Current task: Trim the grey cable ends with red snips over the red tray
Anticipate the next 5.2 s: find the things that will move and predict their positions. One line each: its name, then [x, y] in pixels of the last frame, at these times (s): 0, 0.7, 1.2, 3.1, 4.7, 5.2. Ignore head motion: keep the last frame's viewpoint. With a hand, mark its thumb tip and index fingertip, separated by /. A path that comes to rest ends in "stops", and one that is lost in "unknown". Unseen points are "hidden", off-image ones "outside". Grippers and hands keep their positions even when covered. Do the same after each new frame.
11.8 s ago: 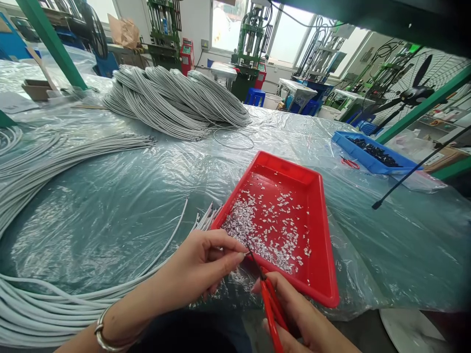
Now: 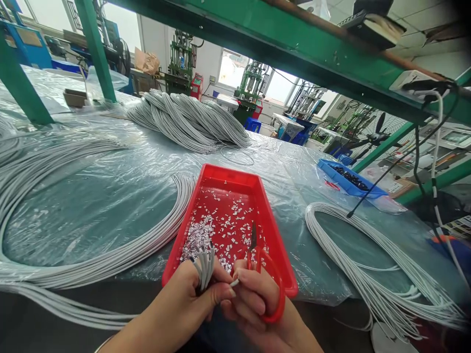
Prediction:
red-handled snips: [259, 265] [263, 241] [243, 275] hidden [296, 276] [277, 291]
small bunch of grey cables: [205, 275] [190, 254] [194, 245] [194, 265] [207, 259] [197, 267]
left hand: [233, 283]/[229, 288] [223, 260]/[217, 263] [222, 252]/[217, 250] [223, 263]/[225, 255] [218, 260]/[231, 273] [224, 268]/[217, 276]
right hand: [236, 266]/[248, 293] [243, 235]/[256, 246] [249, 314]/[239, 269] unknown

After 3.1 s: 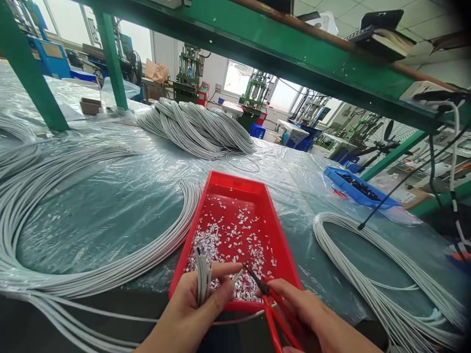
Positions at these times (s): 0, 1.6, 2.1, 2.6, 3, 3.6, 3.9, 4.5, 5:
red-handled snips: hidden [310, 297] [290, 312] [269, 328] [272, 282] [282, 278] [277, 277] [260, 284] [265, 305]
small bunch of grey cables: [203, 279] [218, 276] [206, 282] [210, 284] [220, 289] [221, 283] [220, 274] [202, 263] [206, 271]
left hand: [233, 279]/[233, 269] [229, 277]/[242, 291] [235, 285]/[226, 293] [233, 288]/[231, 315] [249, 300]/[245, 322] [255, 298]/[239, 304] [244, 283]/[241, 309] [231, 263]/[232, 261] [235, 268]/[233, 270]

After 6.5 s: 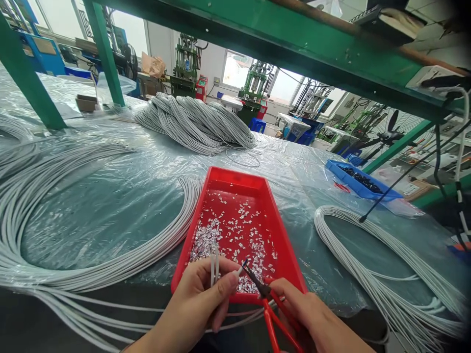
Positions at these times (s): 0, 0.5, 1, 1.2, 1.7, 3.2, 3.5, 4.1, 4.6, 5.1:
red-handled snips: hidden [272, 312] [270, 312] [269, 309] [276, 309] [304, 320] [300, 309] [296, 262] [275, 287] [282, 296]
small bunch of grey cables: [215, 273] [209, 277] [209, 275] [209, 273] [222, 283] [223, 284] [224, 284] [212, 259] [218, 261] [219, 265]
left hand: [237, 266]/[240, 276] [236, 272]/[238, 278] [240, 277]/[242, 278] [237, 273]/[241, 276] [242, 293]/[238, 312] [255, 289]/[249, 307] [252, 285]/[252, 305] [238, 253]/[236, 250] [240, 260]/[239, 267] [245, 266]/[242, 270]

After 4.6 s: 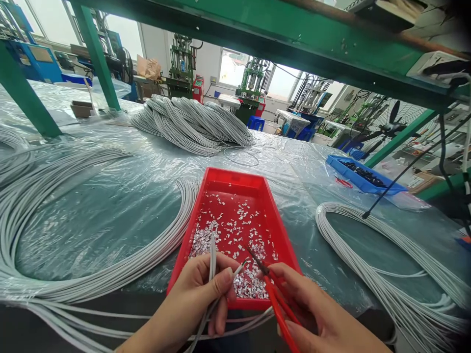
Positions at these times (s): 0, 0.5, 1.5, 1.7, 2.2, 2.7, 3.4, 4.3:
red-handled snips: [274, 292] [281, 302] [295, 315] [301, 314] [289, 297] [286, 296] [282, 294] [281, 306]
small bunch of grey cables: [213, 268] [214, 272] [225, 286] [228, 286] [220, 272] [212, 272] [213, 268] [213, 276]
left hand: [235, 266]/[236, 272] [240, 272]/[239, 275] [257, 295]/[248, 301] [250, 295]/[258, 298] [243, 274]/[240, 271] [240, 271]/[239, 269] [240, 266]/[242, 264] [244, 273]/[244, 272]
right hand: [275, 319]/[263, 266] [273, 309]/[269, 287] [254, 287]/[257, 295] [259, 280]/[260, 291] [256, 285]/[261, 279] unknown

